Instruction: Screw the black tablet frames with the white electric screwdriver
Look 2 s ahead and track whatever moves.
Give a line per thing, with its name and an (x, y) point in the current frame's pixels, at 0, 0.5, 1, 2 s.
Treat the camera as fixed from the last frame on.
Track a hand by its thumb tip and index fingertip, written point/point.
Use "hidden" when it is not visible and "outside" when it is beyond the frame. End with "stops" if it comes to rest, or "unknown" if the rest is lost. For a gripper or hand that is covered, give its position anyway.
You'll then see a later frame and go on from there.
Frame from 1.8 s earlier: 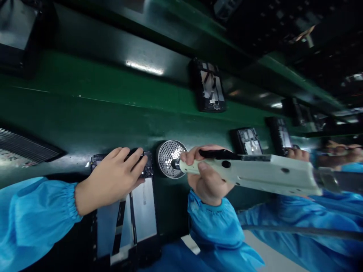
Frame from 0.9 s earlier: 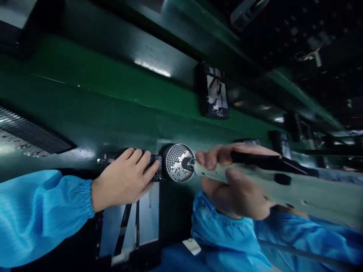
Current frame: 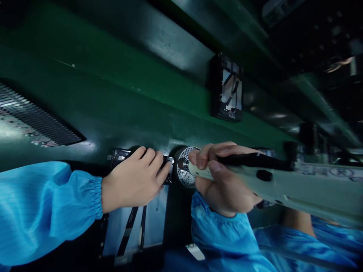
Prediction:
white electric screwdriver: (284, 185) (348, 215) (308, 187) (323, 239)
right hand: (209, 159)/(222, 159) (243, 172)/(271, 161) (236, 160)/(249, 156) (204, 182)/(228, 179)

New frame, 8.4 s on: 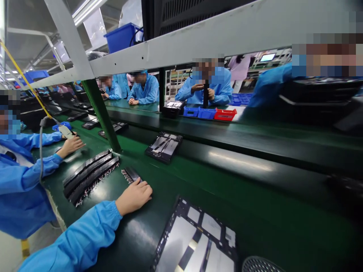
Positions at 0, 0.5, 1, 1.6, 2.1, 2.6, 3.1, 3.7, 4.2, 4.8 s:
black tablet frame: (196, 248) (196, 248) (191, 269) (188, 268) outside stops
left hand: (151, 197)/(150, 196) (149, 197)/(152, 198) (188, 211)/(192, 205) (239, 234)/(241, 237) (234, 257)/(239, 234) outside/(252, 267) outside/(232, 252) outside/(229, 250) outside/(229, 250) outside/(228, 250)

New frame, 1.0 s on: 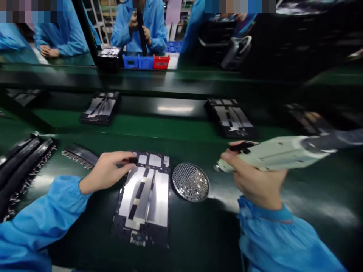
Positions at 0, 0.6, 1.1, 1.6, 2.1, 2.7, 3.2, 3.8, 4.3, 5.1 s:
white electric screwdriver: hidden (273, 155) (285, 154) (256, 168) (251, 161) (247, 161) (247, 162) (251, 162) (182, 153) (184, 153)
black tablet frame: (144, 198) (143, 198) (144, 220) stops
left hand: (134, 164)/(136, 157) (169, 160)/(171, 161) (167, 175)/(170, 160) (166, 190)/(175, 175) (162, 190)/(166, 173) (162, 189)/(164, 173) stops

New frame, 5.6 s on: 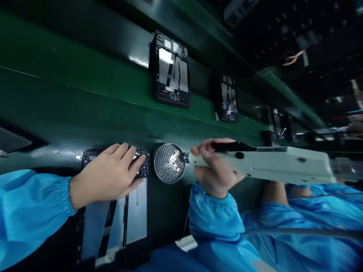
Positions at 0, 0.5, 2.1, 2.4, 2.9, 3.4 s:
white electric screwdriver: (267, 164) (251, 157) hidden (172, 179) (248, 195) (295, 165)
black tablet frame: (115, 211) (115, 211) (115, 211) (115, 211) (115, 211) (115, 231)
left hand: (141, 176)/(142, 156) (141, 176)/(142, 156) (143, 177)/(138, 161) (142, 176)/(138, 162) (138, 177)/(140, 155) outside/(129, 265)
right hand: (204, 150)/(217, 144) (199, 147)/(208, 142) unknown

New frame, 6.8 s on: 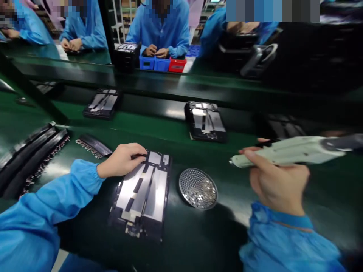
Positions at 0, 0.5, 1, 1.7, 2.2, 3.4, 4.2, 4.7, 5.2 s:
white electric screwdriver: (286, 152) (281, 149) (293, 149) (261, 187) (254, 184) (202, 167) (192, 168) (206, 167) (244, 185)
black tablet frame: (142, 193) (143, 192) (142, 212) stops
left hand: (144, 156)/(148, 157) (167, 156)/(169, 156) (164, 168)/(169, 155) (164, 193)/(169, 176) (165, 197)/(169, 179) (168, 198)/(172, 181) (168, 196)/(172, 180) (168, 197)/(170, 181) (166, 195)/(170, 179)
right hand: (244, 152)/(261, 147) (244, 148)/(255, 141) (259, 142)/(261, 139) (212, 174)/(221, 168) (209, 173)/(216, 168) (181, 168)/(180, 155) (178, 169)/(177, 157) (183, 168)/(184, 158) (203, 175)/(210, 168)

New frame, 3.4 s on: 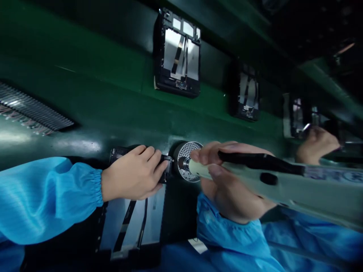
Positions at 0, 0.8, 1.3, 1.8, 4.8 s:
white electric screwdriver: (289, 189) (260, 185) (284, 183) (299, 193) hidden
black tablet frame: (134, 208) (134, 208) (134, 208) (134, 208) outside
left hand: (164, 184)/(166, 162) (163, 182)/(167, 161) (164, 184)/(164, 161) (160, 181)/(163, 160) outside
right hand: (206, 164)/(224, 151) (199, 164)/(215, 154) (207, 163)/(223, 153) (222, 165)/(237, 158) unknown

